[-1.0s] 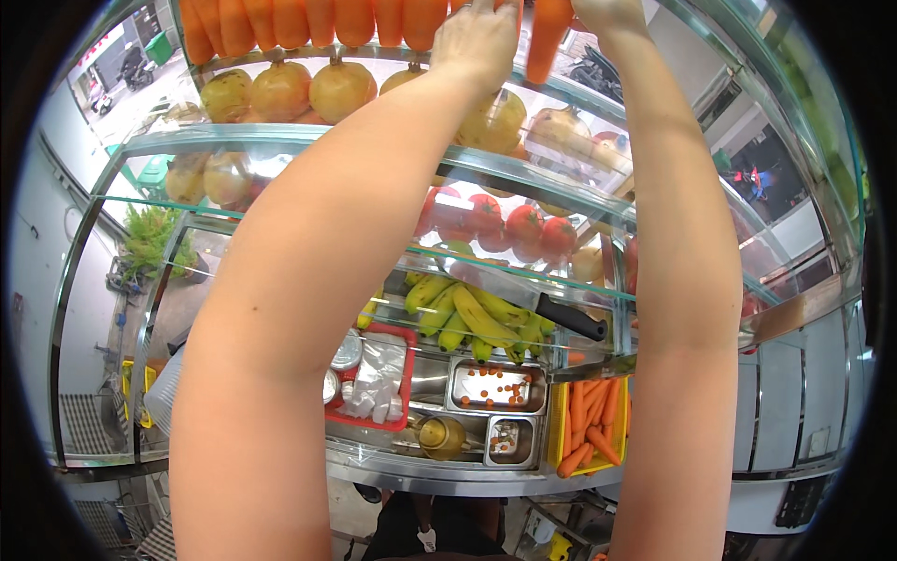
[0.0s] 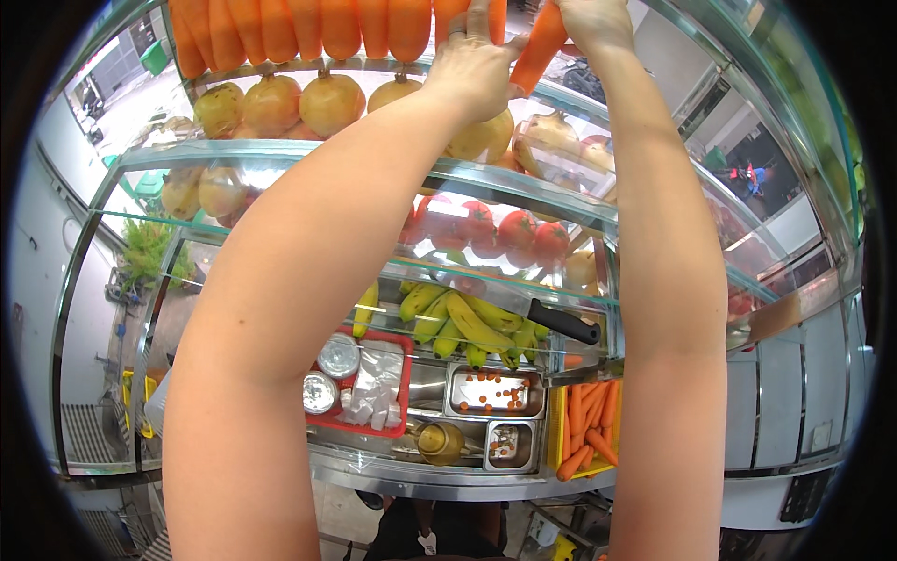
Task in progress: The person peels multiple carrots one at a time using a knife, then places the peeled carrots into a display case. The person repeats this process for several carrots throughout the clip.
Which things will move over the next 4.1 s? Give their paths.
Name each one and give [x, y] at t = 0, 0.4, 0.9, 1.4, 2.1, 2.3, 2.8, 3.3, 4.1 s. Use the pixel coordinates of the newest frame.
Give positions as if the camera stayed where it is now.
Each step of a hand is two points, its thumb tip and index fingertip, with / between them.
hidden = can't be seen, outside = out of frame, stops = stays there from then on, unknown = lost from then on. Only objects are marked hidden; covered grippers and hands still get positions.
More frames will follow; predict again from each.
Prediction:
large peeled carrot: [492, 22] [485, 30] [392, 464] [434, 529] [511, 548] [517, 548] [528, 549] [529, 544] [524, 550]
peeled carrot: [541, 45] [560, 47] hidden hidden hidden hidden hidden hidden hidden
black-handled kitchen knife: [516, 304] [516, 304] [516, 304] [491, 370] outside outside outside outside outside
left hand: [514, 66]/[514, 34] [495, 17]/[481, 33] [362, 431]/[418, 411] [424, 511]/[448, 479] [533, 537]/[530, 505] [545, 543]/[543, 499] [549, 556]/[541, 509] [553, 541]/[557, 526] [554, 553]/[558, 516]
right hand: outside outside [499, 371]/[502, 348] [513, 390]/[523, 351] outside/[578, 525] outside/[576, 531] outside/[602, 528] outside/[583, 522] outside/[578, 532]

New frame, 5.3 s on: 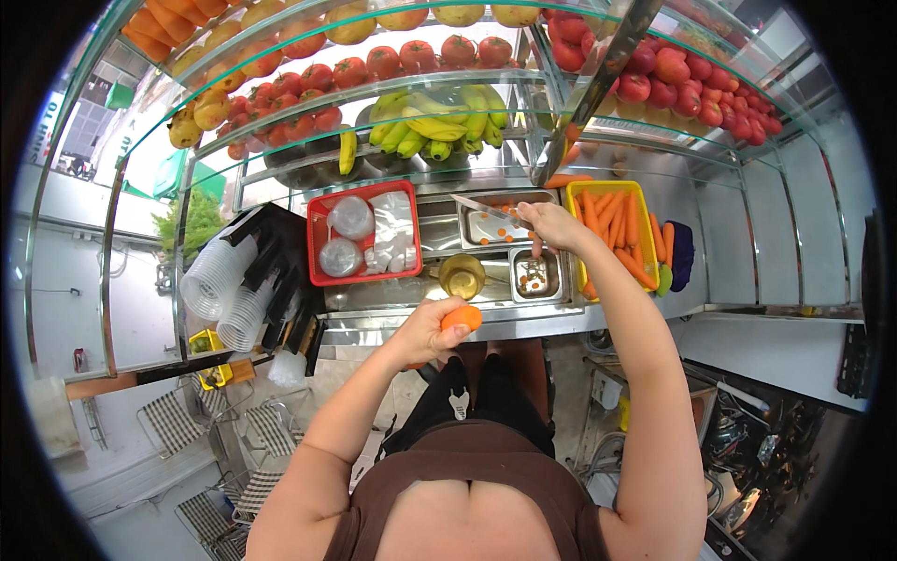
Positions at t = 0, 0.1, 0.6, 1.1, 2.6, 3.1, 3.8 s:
large peeled carrot: [447, 332] [444, 328] [339, 258] [275, 120] outside stops
black-handled kitchen knife: [496, 212] [500, 208] [411, 100] [437, 75] stops
left hand: [471, 329]/[464, 325] [466, 326]/[459, 322] [296, 234]/[357, 232] [207, 66]/[249, 61] outside outside outside
right hand: [520, 206]/[525, 226] [520, 201]/[529, 217] [424, 110]/[449, 89] [444, 103]/[451, 81] outside outside outside

